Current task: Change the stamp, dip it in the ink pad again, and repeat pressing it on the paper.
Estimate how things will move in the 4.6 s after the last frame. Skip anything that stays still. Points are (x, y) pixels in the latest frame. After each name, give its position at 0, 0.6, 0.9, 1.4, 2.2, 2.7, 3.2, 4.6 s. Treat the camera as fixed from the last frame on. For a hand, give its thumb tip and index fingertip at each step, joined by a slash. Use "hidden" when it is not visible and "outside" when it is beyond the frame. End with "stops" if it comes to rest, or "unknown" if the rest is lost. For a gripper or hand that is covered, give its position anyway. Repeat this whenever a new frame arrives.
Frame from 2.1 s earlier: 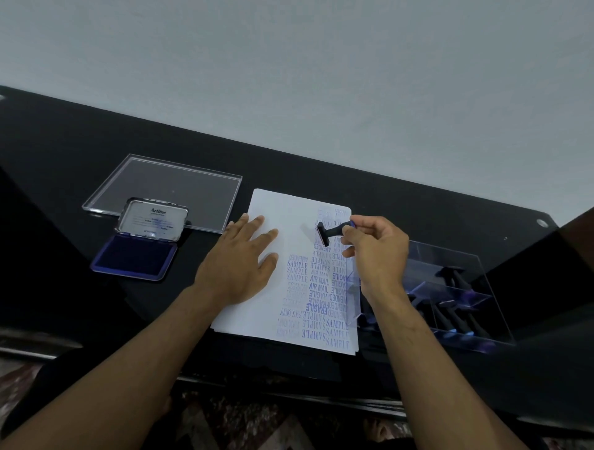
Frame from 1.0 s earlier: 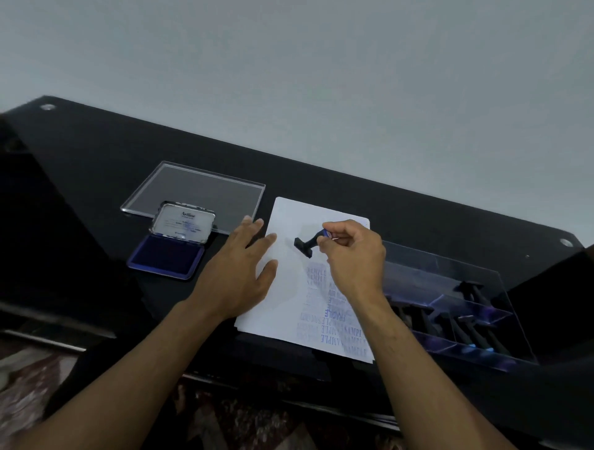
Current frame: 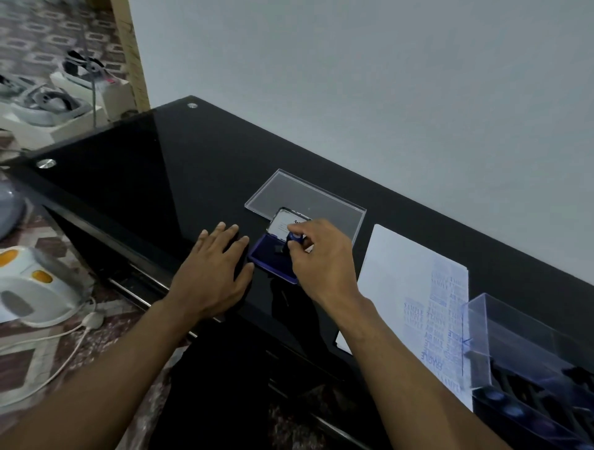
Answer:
black rubber stamp with blue cap: (291, 243) (285, 246) (286, 248) (286, 248) (291, 245) (385, 267) (441, 293) (430, 292)
left hand: (251, 263)/(244, 237) (252, 263)/(244, 240) (253, 263)/(244, 239) (253, 262)/(245, 239) (253, 258)/(247, 232) (339, 273)/(335, 243) (404, 293)/(398, 263) (402, 294)/(396, 269)
right hand: (294, 239)/(289, 230) (285, 241)/(282, 227) (285, 245)/(282, 231) (286, 242)/(283, 229) (296, 240)/(295, 223) (392, 263)/(392, 247) (446, 287)/(449, 272) (434, 286)/(435, 275)

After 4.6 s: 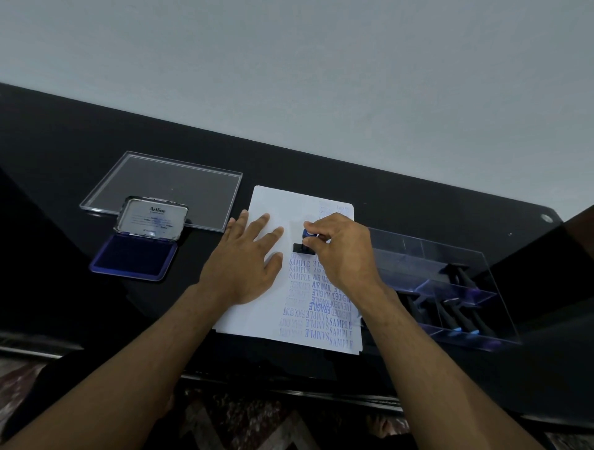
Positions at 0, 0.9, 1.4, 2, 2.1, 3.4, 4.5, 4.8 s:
black rubber stamp with blue cap: (306, 242) (306, 243) (307, 242) (326, 230) (334, 230) (331, 232) (118, 242) (115, 242)
left hand: (280, 253)/(279, 227) (280, 252)/(279, 226) (279, 253)/(279, 226) (279, 253)/(279, 225) (280, 252)/(279, 226) (280, 252)/(278, 223) (93, 281)/(88, 247) (92, 280)/(85, 252)
right hand: (307, 235)/(309, 223) (308, 235)/(308, 225) (308, 234)/(309, 223) (334, 222)/(337, 213) (343, 223)/(348, 214) (341, 224)/(347, 213) (119, 236)/(117, 224) (119, 233)/(116, 226)

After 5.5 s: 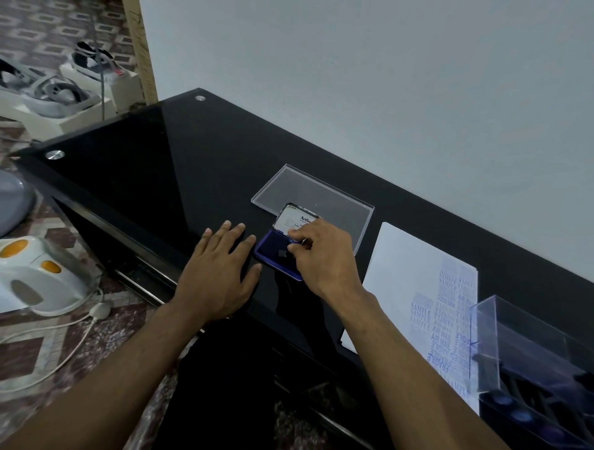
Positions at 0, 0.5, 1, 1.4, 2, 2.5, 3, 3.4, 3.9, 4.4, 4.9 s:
black rubber stamp with blue cap: (292, 245) (292, 245) (292, 244) (292, 245) (369, 256) (449, 288) (448, 287) (443, 287) (441, 286) stops
left hand: (259, 263)/(250, 237) (259, 263)/(250, 238) (259, 263)/(250, 237) (260, 263)/(251, 237) (325, 264)/(315, 234) (406, 283)/(402, 253) (412, 287)/(407, 261) stops
right hand: (293, 242)/(290, 230) (293, 240)/(290, 228) (292, 240)/(290, 229) (294, 239)/(291, 227) (374, 254)/(375, 237) (455, 282)/(457, 269) (453, 281)/(456, 268) (448, 280)/(450, 268) (446, 280)/(447, 269) (444, 279)/(443, 271) (445, 278)/(441, 274)

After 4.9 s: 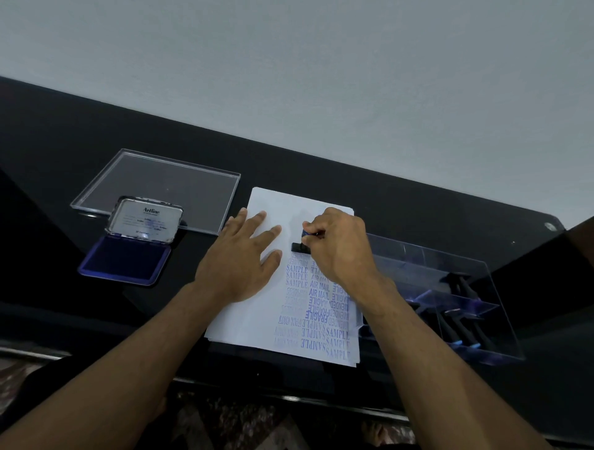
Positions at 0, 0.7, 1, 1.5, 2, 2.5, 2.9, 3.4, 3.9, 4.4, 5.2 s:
black rubber stamp with blue cap: (304, 241) (303, 241) (303, 242) (304, 242) (304, 242) (332, 232) (331, 234) (363, 237) (466, 273) (452, 279) (449, 280)
left hand: (279, 249)/(277, 224) (279, 249)/(277, 224) (280, 249)/(277, 225) (279, 250)/(276, 225) (279, 250)/(277, 223) (279, 249)/(277, 223) (278, 250)/(277, 224) (305, 249)/(299, 218) (410, 275)/(402, 243) (417, 282)/(408, 253) (405, 280)/(408, 256)
right hand: (309, 231)/(306, 227) (309, 230)/(305, 227) (310, 232)/(305, 231) (309, 232)/(304, 230) (311, 232)/(305, 229) (342, 224)/(346, 215) (343, 225)/(347, 216) (375, 231)/(382, 215) (470, 272)/(471, 265) (456, 284)/(451, 277) (450, 279)/(440, 276)

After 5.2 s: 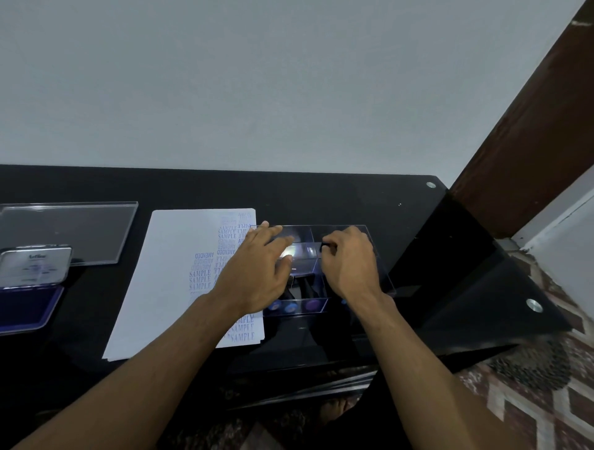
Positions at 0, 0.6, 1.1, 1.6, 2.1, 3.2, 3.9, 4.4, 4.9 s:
black rubber stamp with purple cap: (312, 294) (296, 291) (291, 291) (305, 270) (295, 268) outside stops
left hand: (287, 255)/(290, 235) (274, 282)/(274, 255) (272, 283)/(272, 257) (272, 283)/(272, 256) (266, 281)/(264, 249) outside outside outside outside
right hand: (329, 245)/(324, 245) (293, 285)/(308, 292) (290, 288)/(297, 290) (300, 266)/(298, 265) (293, 263)/(291, 259) outside outside outside outside

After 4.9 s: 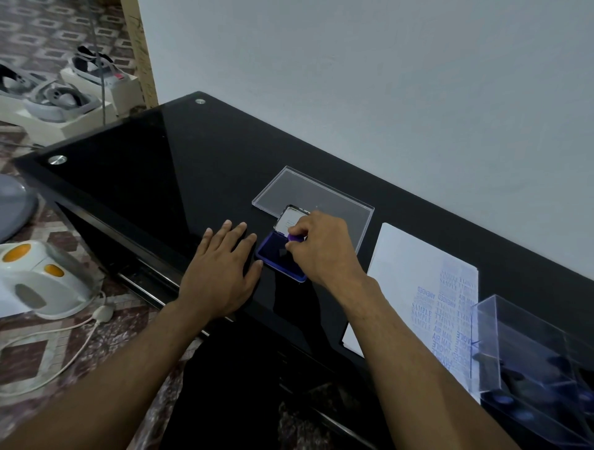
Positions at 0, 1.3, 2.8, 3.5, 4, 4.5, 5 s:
black rubber stamp with purple cap: (292, 242) (293, 242) (453, 276) (441, 278) stops
left hand: (261, 259)/(252, 235) (262, 259)/(253, 232) (419, 281)/(412, 253) (415, 282)/(408, 259) (412, 281)/(407, 259) (413, 282)/(407, 259) (411, 281)/(402, 255)
right hand: (290, 241)/(289, 233) (291, 240)/(291, 230) (459, 272)/(461, 256) (447, 272)/(447, 259) stops

